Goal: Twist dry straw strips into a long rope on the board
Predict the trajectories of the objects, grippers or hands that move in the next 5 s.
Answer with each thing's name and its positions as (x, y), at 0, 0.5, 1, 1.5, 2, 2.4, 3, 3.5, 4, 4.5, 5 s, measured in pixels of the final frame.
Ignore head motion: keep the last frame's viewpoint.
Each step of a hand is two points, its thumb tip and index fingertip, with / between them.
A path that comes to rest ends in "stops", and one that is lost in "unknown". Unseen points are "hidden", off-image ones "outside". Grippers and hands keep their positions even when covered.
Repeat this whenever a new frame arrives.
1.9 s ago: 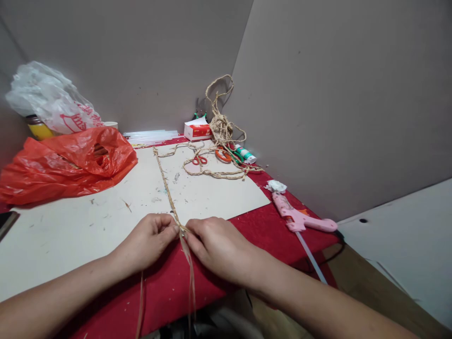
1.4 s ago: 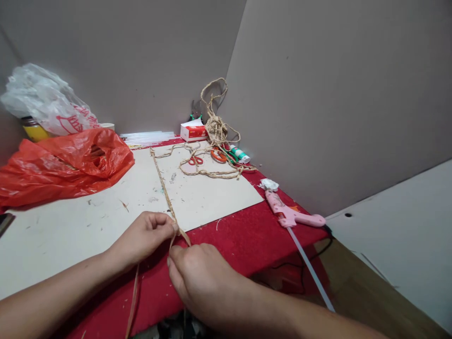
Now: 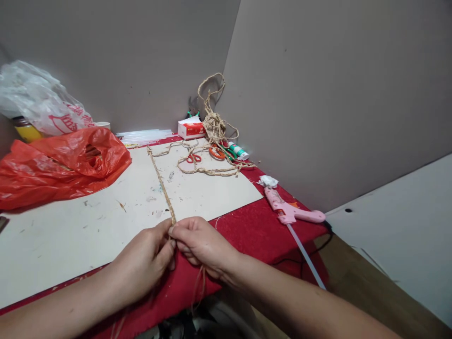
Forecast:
left hand: (178, 242)/(182, 246) (176, 224)/(178, 235) (179, 229)/(174, 247) (181, 231)/(175, 248) (183, 229)/(180, 240) (179, 234)/(178, 250) (163, 289)/(177, 276) (176, 227)/(178, 224) (178, 232)/(176, 248) (183, 234)/(178, 250) (187, 232)/(178, 244)
right hand: (169, 230)/(180, 243) (172, 231)/(172, 241) (177, 234)/(182, 248) (178, 249)/(176, 260) (187, 218)/(180, 223) (178, 234)/(185, 249) (171, 239)/(173, 253) (174, 233)/(174, 245) (178, 236)/(178, 251) (183, 247)/(183, 266) (191, 223)/(190, 234)

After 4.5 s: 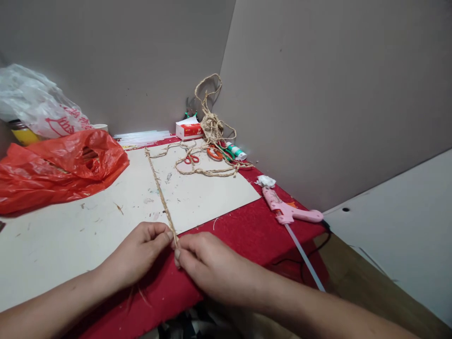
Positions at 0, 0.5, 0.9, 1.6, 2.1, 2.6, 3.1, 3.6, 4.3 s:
left hand: (180, 236)/(175, 253) (183, 234)/(174, 246) (183, 237)/(181, 251) (166, 298)/(174, 303) (176, 234)/(174, 254) (176, 238)/(171, 256) (185, 239)/(179, 253) (178, 243)/(170, 260) (167, 219)/(162, 238)
right hand: (180, 249)/(180, 268) (187, 225)/(186, 236) (173, 236)/(184, 253) (171, 239)/(172, 253) (172, 236)/(174, 253) (184, 239)/(188, 253) (176, 264)/(188, 282) (179, 241)/(189, 257) (174, 230)/(175, 245)

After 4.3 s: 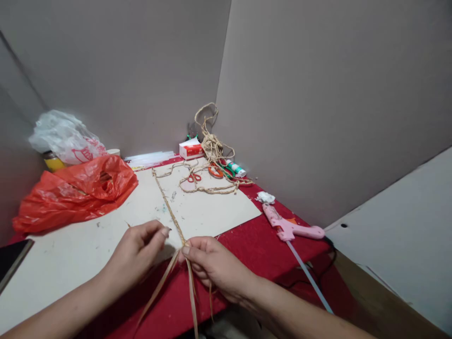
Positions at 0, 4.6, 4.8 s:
braided straw rope: (174, 220) (141, 110) (101, 140)
left hand: (174, 236)/(170, 253) outside (58, 98)/(58, 100)
right hand: (180, 247)/(181, 261) (254, 35)/(255, 25) (211, 102)/(211, 101)

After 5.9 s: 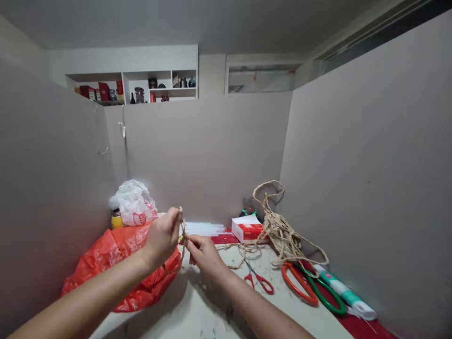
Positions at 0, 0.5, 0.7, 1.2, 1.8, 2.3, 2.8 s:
braided straw rope: (184, 235) (194, 233) (193, 238) (191, 238) (182, 244) (208, 247) (238, 199)
left hand: (180, 215)/(181, 221) (193, 227)/(194, 222) (193, 236)/(195, 233) (186, 227)/(188, 231) (172, 218)/(171, 223) (198, 234)/(194, 239) (176, 228)/(174, 230)
right hand: (186, 240)/(186, 253) (196, 244)/(193, 246) (196, 250)/(192, 252) (193, 248)/(191, 254) (193, 254)/(192, 266) (221, 225)/(216, 232) (332, 180)/(324, 180)

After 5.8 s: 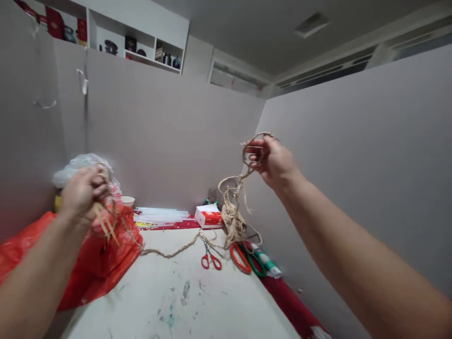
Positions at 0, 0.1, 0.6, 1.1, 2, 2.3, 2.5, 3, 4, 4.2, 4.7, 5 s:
braided straw rope: (173, 254) (172, 255) (170, 260) (188, 209) (184, 232) (183, 229) (182, 231) (181, 235) (189, 237) (191, 234) (180, 238) (169, 237)
left hand: (116, 173)/(111, 177) (124, 176)/(120, 180) (152, 191)/(149, 199) (161, 215)/(158, 220) (183, 234)/(184, 241) (175, 239)/(181, 242) (171, 240)/(180, 239) (175, 246)/(181, 245) (177, 252)/(191, 245) (179, 253)/(188, 253) (182, 252)/(182, 256) (174, 247)/(174, 248)
right hand: (262, 139)/(252, 146) (237, 146)/(227, 153) (180, 212)/(176, 214) unknown

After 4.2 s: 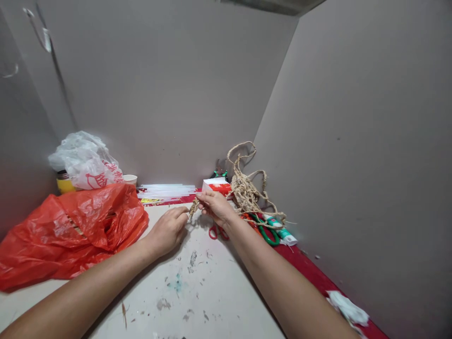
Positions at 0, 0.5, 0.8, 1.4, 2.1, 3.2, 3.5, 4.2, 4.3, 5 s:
braided straw rope: (194, 208) (183, 212) (172, 212) (173, 212) (174, 214) (170, 216) stops
left hand: (182, 227)/(191, 226) (186, 226)/(186, 229) (177, 221)/(178, 222) (177, 220)/(179, 222) (178, 221)/(176, 226) (177, 225)/(180, 228) (178, 224)/(180, 228) (177, 222)/(178, 225) stops
right hand: (194, 195)/(200, 199) (177, 199)/(182, 202) (166, 202)/(167, 203) (175, 201)/(177, 207) (174, 224)/(175, 224) (169, 206)/(171, 203) (169, 206)/(171, 202) (170, 210)/(171, 209) (173, 206)/(174, 207) (172, 229)/(174, 228)

